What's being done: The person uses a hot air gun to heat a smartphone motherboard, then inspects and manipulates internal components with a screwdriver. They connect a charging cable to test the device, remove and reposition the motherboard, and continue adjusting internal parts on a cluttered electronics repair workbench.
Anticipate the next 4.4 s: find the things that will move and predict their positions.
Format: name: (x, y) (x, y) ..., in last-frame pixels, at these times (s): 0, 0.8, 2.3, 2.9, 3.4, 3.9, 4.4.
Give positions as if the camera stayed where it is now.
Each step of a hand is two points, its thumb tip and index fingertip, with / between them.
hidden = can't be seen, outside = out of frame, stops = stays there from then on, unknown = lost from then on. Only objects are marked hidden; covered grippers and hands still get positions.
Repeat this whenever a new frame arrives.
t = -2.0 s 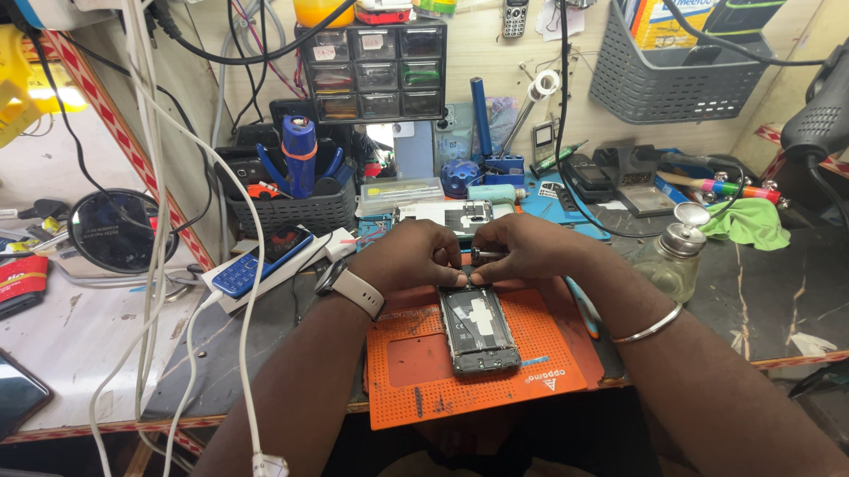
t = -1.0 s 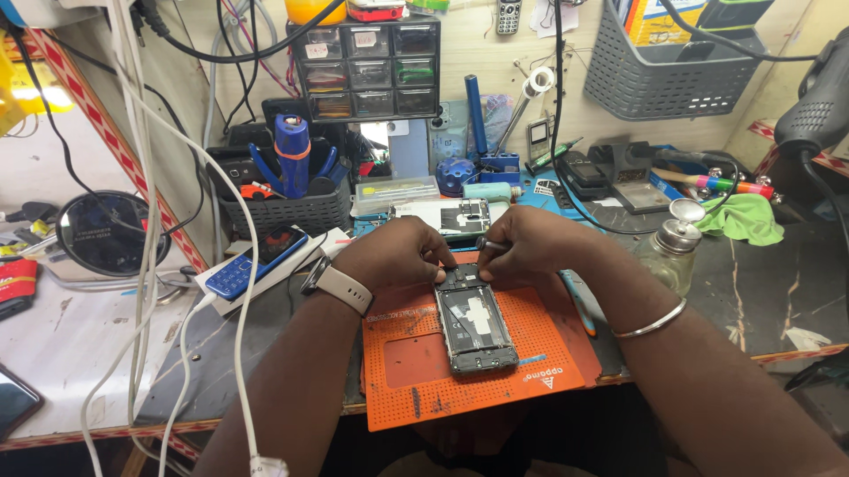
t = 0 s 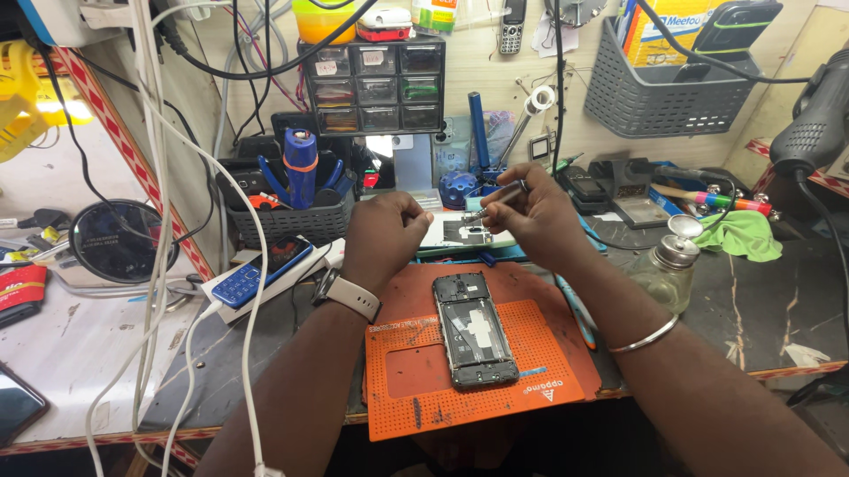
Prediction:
silver precision screwdriver: (496, 197) (487, 210) (489, 206) (489, 205) (490, 205) (491, 206) (491, 228)
left hand: (430, 216)/(419, 218) (429, 222)/(423, 218) (444, 239)/(441, 230) (446, 238)/(445, 227) (447, 238)/(443, 228) (450, 246)/(447, 231) (452, 296)/(457, 282)
right hand: (491, 206)/(500, 186) (482, 213)/(487, 199) (496, 201)/(503, 189) (496, 201)/(503, 187) (496, 202)/(503, 188) (495, 203)/(504, 179) (485, 219)/(487, 188)

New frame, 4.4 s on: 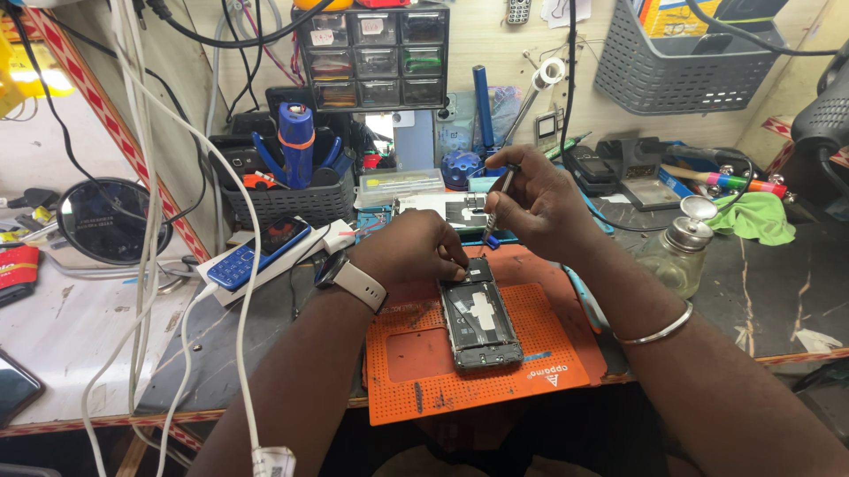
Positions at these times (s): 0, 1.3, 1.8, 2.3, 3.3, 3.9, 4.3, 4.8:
silver precision screwdriver: (497, 209) (473, 229) (475, 228) (474, 229) (508, 220) (515, 210) (510, 216) (512, 197)
left hand: (455, 279)/(461, 264) (457, 281)/(464, 262) (458, 279)/(467, 263) (445, 274)/(465, 262) (446, 272)/(451, 262) (456, 267)/(460, 249) (460, 258)/(465, 247) (480, 261)/(481, 245)
right hand: (491, 200)/(494, 167) (465, 232)/(450, 191) (467, 231)/(456, 193) (463, 237)/(455, 196) (495, 234)/(492, 187) (503, 222)/(506, 175) (500, 227)/(501, 183) (503, 204)/(517, 163)

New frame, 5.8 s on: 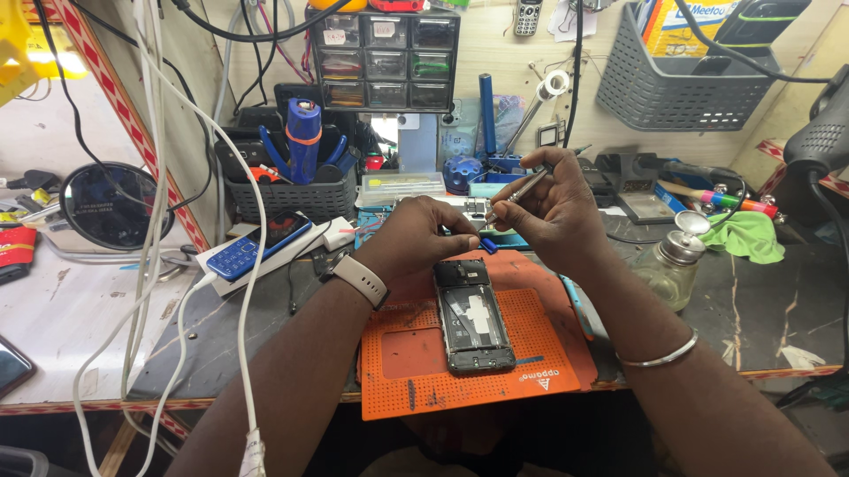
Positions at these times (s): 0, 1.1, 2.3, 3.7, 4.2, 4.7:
silver precision screwdriver: (512, 200) (469, 230) (451, 229) (486, 184) (467, 196) (484, 184)
left hand: (474, 246)/(475, 239) (436, 269)/(430, 267) (424, 266)/(418, 261) (419, 219)/(406, 214) (431, 197)/(416, 203) (435, 217)/(431, 200)
right hand: (502, 207)/(524, 168) (458, 240)/(462, 192) (445, 227)/(447, 185) (480, 196)/(493, 161) (458, 208)/(470, 182) (479, 189)/(496, 163)

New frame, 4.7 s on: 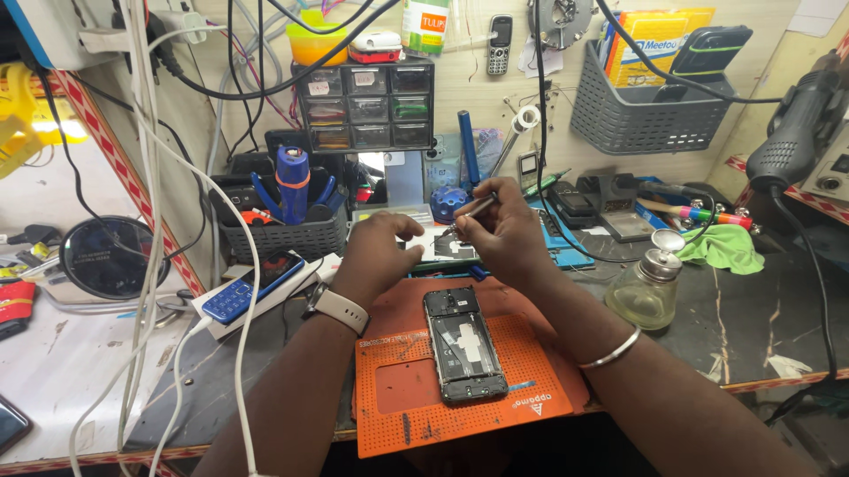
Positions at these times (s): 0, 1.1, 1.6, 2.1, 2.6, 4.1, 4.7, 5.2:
silver precision screwdriver: (467, 216) (473, 215) (454, 257) (442, 269) (427, 284) (424, 278) (427, 270) (468, 229)
left hand: (424, 249)/(419, 233) (439, 257)/(426, 246) (424, 297)/(417, 293) (421, 297)/(414, 291) (421, 296)/(414, 287) (422, 296)/(417, 285) (423, 295)/(410, 289) (406, 251)/(398, 252)
right hand: (462, 221)/(476, 196) (473, 217)/(487, 190) (451, 263)/(448, 226) (436, 277)/(431, 241) (414, 293)/(400, 246) (416, 285)/(394, 253) (425, 285)/(413, 246) (466, 227)/(471, 221)

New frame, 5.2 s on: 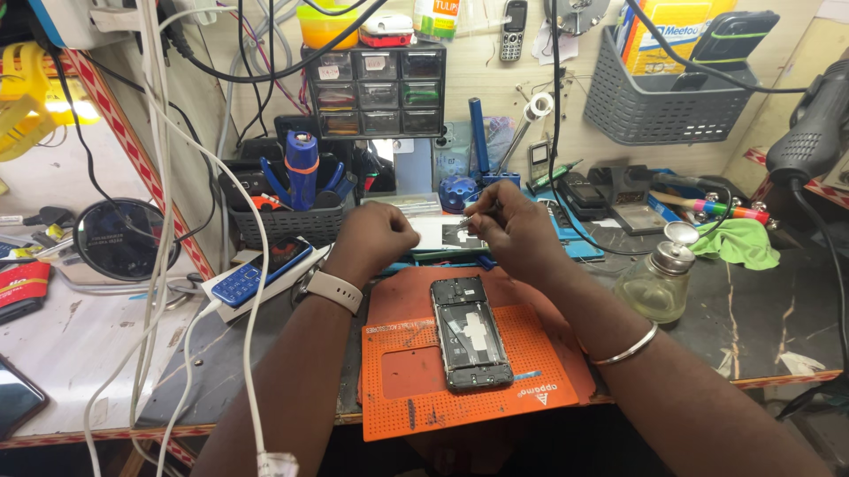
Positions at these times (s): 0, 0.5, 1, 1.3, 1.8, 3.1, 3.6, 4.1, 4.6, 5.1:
silver precision screwdriver: (478, 217) (472, 228) (477, 215) (479, 214) (481, 215) (458, 245) (451, 249) (447, 247) (446, 252) (454, 249)
left hand: (414, 239)/(405, 240) (411, 229)/(406, 230) (440, 252)/(437, 234) (439, 242)/(437, 235) (443, 247)/(434, 242) (433, 289)/(428, 281) stops
right hand: (476, 216)/(481, 210) (472, 224)/(478, 219) (485, 206)/(491, 200) (486, 206)/(492, 200) (489, 204)/(495, 196) (453, 239)/(454, 210) (441, 254)/(434, 209) (438, 254)/(428, 211) (438, 246)/(431, 213) (446, 242)/(444, 212)

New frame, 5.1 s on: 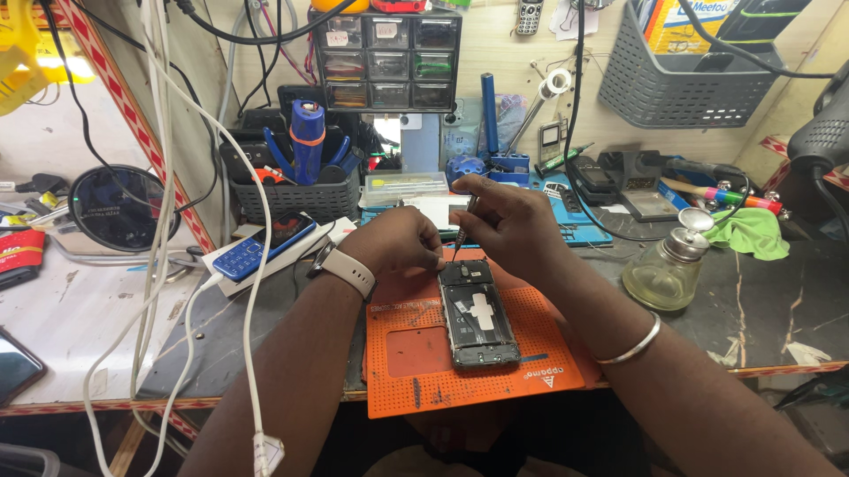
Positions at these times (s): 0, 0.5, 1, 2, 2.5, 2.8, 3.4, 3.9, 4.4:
silver precision screwdriver: (464, 227) (458, 225) (460, 224) (493, 192) (491, 191) (500, 189) stops
left hand: (438, 268)/(433, 264) (437, 267)/(432, 261) (425, 248)/(424, 245) (389, 224)/(383, 231) (397, 210)/(393, 203) (450, 228)/(442, 207) (457, 219)/(450, 220) (460, 228)/(451, 227) (457, 231)/(448, 227)
right hand: (457, 220)/(455, 187) (450, 237)/(444, 184) (452, 238)/(450, 186) (489, 197)/(498, 174) (489, 195)/(499, 175) (503, 186)/(516, 165) stops

